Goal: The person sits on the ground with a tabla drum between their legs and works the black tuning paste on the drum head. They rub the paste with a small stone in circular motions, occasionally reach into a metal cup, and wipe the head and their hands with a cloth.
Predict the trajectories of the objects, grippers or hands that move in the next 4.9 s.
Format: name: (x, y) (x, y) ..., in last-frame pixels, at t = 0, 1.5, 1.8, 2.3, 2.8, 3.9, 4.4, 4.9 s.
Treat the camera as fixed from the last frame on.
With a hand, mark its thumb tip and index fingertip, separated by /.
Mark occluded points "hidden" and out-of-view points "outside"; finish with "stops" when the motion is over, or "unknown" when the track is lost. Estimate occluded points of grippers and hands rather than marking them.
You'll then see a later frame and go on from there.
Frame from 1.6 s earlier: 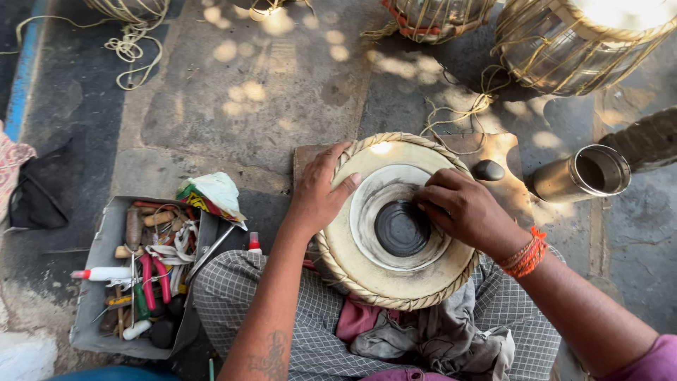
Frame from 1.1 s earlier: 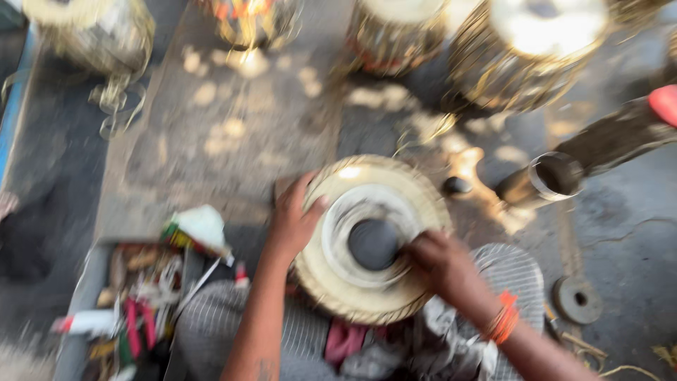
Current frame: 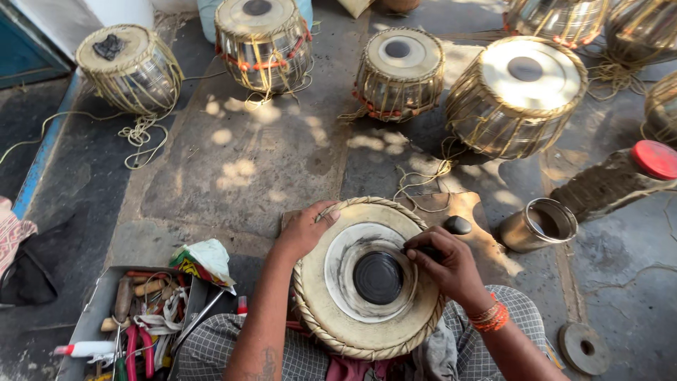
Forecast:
tabla drum with braided rim and black centre: (368, 275) (372, 279) (370, 279) (374, 273) (374, 276) (375, 280) (346, 260) (357, 263)
small thin dark rubbing stone: (425, 252) (394, 261) (404, 267) (411, 317) (426, 246) (420, 271) (388, 297) (427, 261)
left hand: (338, 213)/(335, 202) (340, 219)/(337, 209) (339, 219)/(337, 208) (333, 212)/(329, 205) (341, 213)/(338, 199) (343, 218)/(340, 205) (300, 212)/(297, 206) (328, 209)/(328, 192)
right hand: (411, 255)/(410, 247) (396, 266)/(389, 255) (403, 274)/(398, 261) (400, 310)/(400, 299) (410, 249)/(410, 240) (416, 273)/(413, 262) (376, 296)/(378, 287) (411, 261)/(413, 252)

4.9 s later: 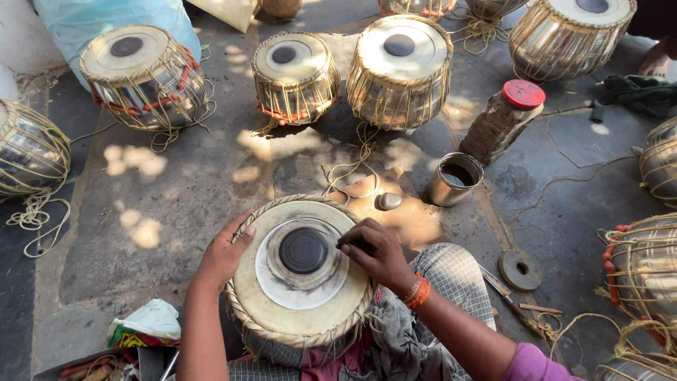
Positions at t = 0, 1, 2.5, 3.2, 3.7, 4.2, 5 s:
tabla drum with braided rim and black centre: (301, 270) (324, 278) (277, 286) (268, 293) (277, 287) (292, 269) (321, 277)
small thin dark rubbing stone: (358, 246) (338, 235) hidden hidden hidden hidden (326, 229)
steel cup: (455, 180) (455, 180) (455, 180) (457, 178) (512, 193) (454, 157) (454, 157)
left hand: (255, 228)/(252, 211) (274, 228)/(274, 213) (212, 254)/(212, 244) (206, 258)/(207, 247) (211, 257)/(211, 245) (210, 250)/(207, 247) (263, 232)/(264, 219)
right hand: (343, 251)/(343, 242) (330, 241)/(325, 233) (447, 174)/(449, 168) (461, 196)/(465, 188) (513, 204)/(517, 200) unknown

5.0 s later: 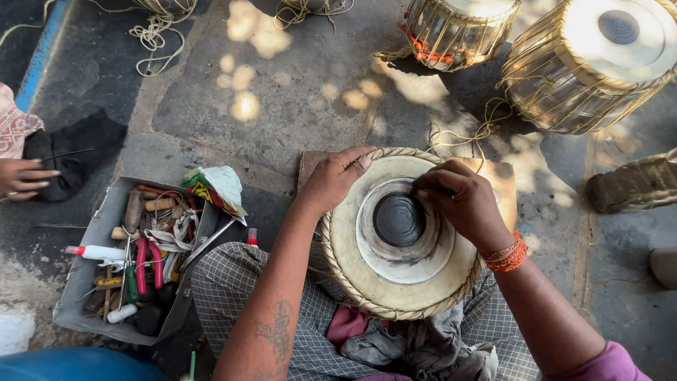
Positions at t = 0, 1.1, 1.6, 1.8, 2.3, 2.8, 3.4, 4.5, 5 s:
tabla drum with braided rim and black centre: (401, 233) (400, 231) (389, 222) (400, 227) (397, 232) (401, 232) (394, 225) stops
small thin dark rubbing stone: (436, 192) (441, 239) (444, 195) (452, 209) (409, 210) (425, 226) (418, 274) (414, 212) (432, 230)
left hand: (369, 161)/(372, 148) (364, 158)/(366, 147) (332, 161)/(319, 148) (372, 166)/(373, 144) (368, 173)/(368, 151) (366, 173)/(366, 152) (351, 163)/(347, 152) (355, 173)/(349, 150) (358, 178)/(351, 154)
right hand: (421, 194)/(421, 182) (428, 237)/(428, 227) (432, 196)/(431, 186) (440, 211)/(439, 199) (411, 213)/(405, 202) (421, 226)/(417, 215) (409, 269)/(409, 258) (414, 216)/(408, 205) (427, 233)/(423, 220)

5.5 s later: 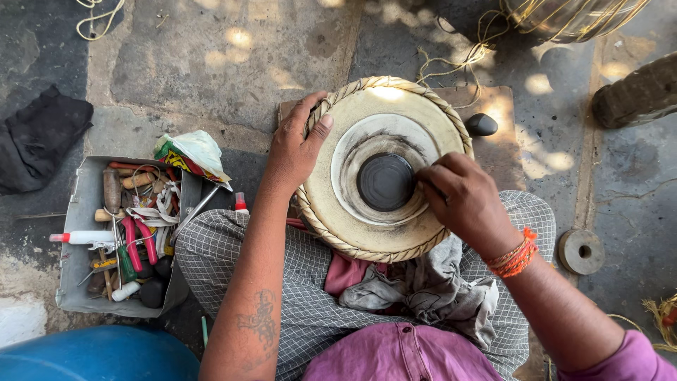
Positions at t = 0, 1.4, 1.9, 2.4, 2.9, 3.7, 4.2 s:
tabla drum with braided rim and black centre: (384, 169) (387, 172) (386, 172) (385, 172) (377, 144) (391, 172) (391, 178)
small thin dark rubbing stone: (431, 186) (418, 144) (432, 155) (442, 169) (428, 179) (446, 128) (439, 144)
left hand: (330, 117)/(322, 94) (354, 104)/(351, 82) (358, 107)/(354, 82) (358, 104)/(353, 81) (312, 89)/(304, 80) (356, 91)/(356, 80) (357, 99)/(357, 84)
right hand: (421, 186)/(419, 176) (410, 149)/(401, 137) (427, 160)/(421, 147) (435, 170)/(431, 160) (418, 174)/(420, 166) (432, 133)/(435, 121) (430, 147)/(428, 136)

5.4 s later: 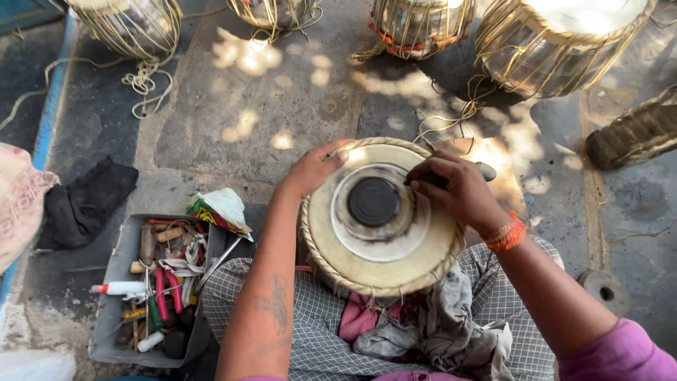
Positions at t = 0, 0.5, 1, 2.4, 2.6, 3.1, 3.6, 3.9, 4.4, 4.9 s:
tabla drum with braided rim and black centre: (382, 216) (394, 225) (390, 224) (392, 223) (394, 223) (393, 223) (380, 209) (386, 220) (390, 221) (390, 225)
small thin dark rubbing stone: (426, 179) (414, 190) (425, 211) (399, 201) (412, 209) (426, 226) (411, 259) (444, 194) (414, 205) (426, 222)
left hand: (349, 156)/(350, 143) (358, 162)/(357, 148) (356, 161)/(357, 148) (354, 165)/(354, 148) (356, 167)/(357, 151) (356, 168)/(356, 151) (322, 165)/(324, 150) (330, 163)/(316, 147) (360, 163)/(358, 147) (359, 167)/(356, 152)
right hand: (415, 186)/(413, 176) (405, 193)/(400, 182) (418, 210)/(413, 199) (398, 207)/(389, 195) (407, 214)/(398, 200) (419, 226)/(414, 215) (401, 251)/(401, 242) (428, 197)/(430, 188) (409, 211)/(402, 199) (421, 226)/(415, 213)

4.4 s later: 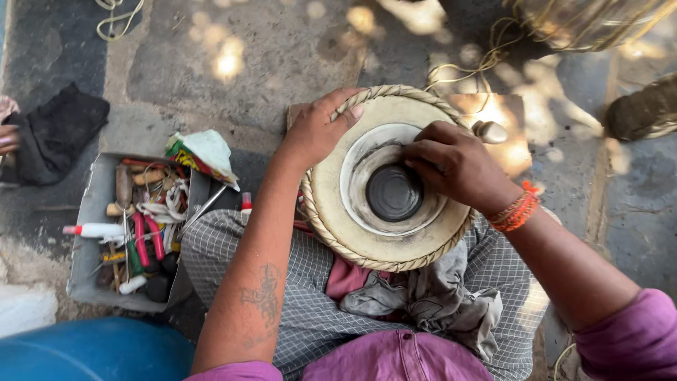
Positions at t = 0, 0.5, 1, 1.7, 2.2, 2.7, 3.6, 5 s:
tabla drum with braided rim and black centre: (389, 178) (389, 183) (386, 176) (383, 178) (386, 184) (387, 185) (352, 146) (390, 160)
small thin dark rubbing stone: (419, 162) (430, 182) (434, 212) (459, 161) (437, 168) (448, 191) (476, 183) (476, 183)
grey cloth rag: (434, 294) (434, 294) (434, 294) (434, 294) (434, 294) (434, 294) (434, 294) (439, 273)
left hand: (363, 109)/(362, 90) (362, 114)/(359, 95) (346, 106)/(344, 91) (362, 94)/(366, 90) (370, 102)/(370, 97) (371, 104)/(367, 96) (284, 104)/(279, 104) (320, 240)/(335, 227)
right hand: (412, 168)/(407, 155) (424, 185)/(419, 171) (426, 210)/(425, 200) (439, 162)/(442, 151) (433, 172)/(426, 155) (441, 188)/(439, 176) (470, 171)/(477, 159) (539, 286)/(541, 251)

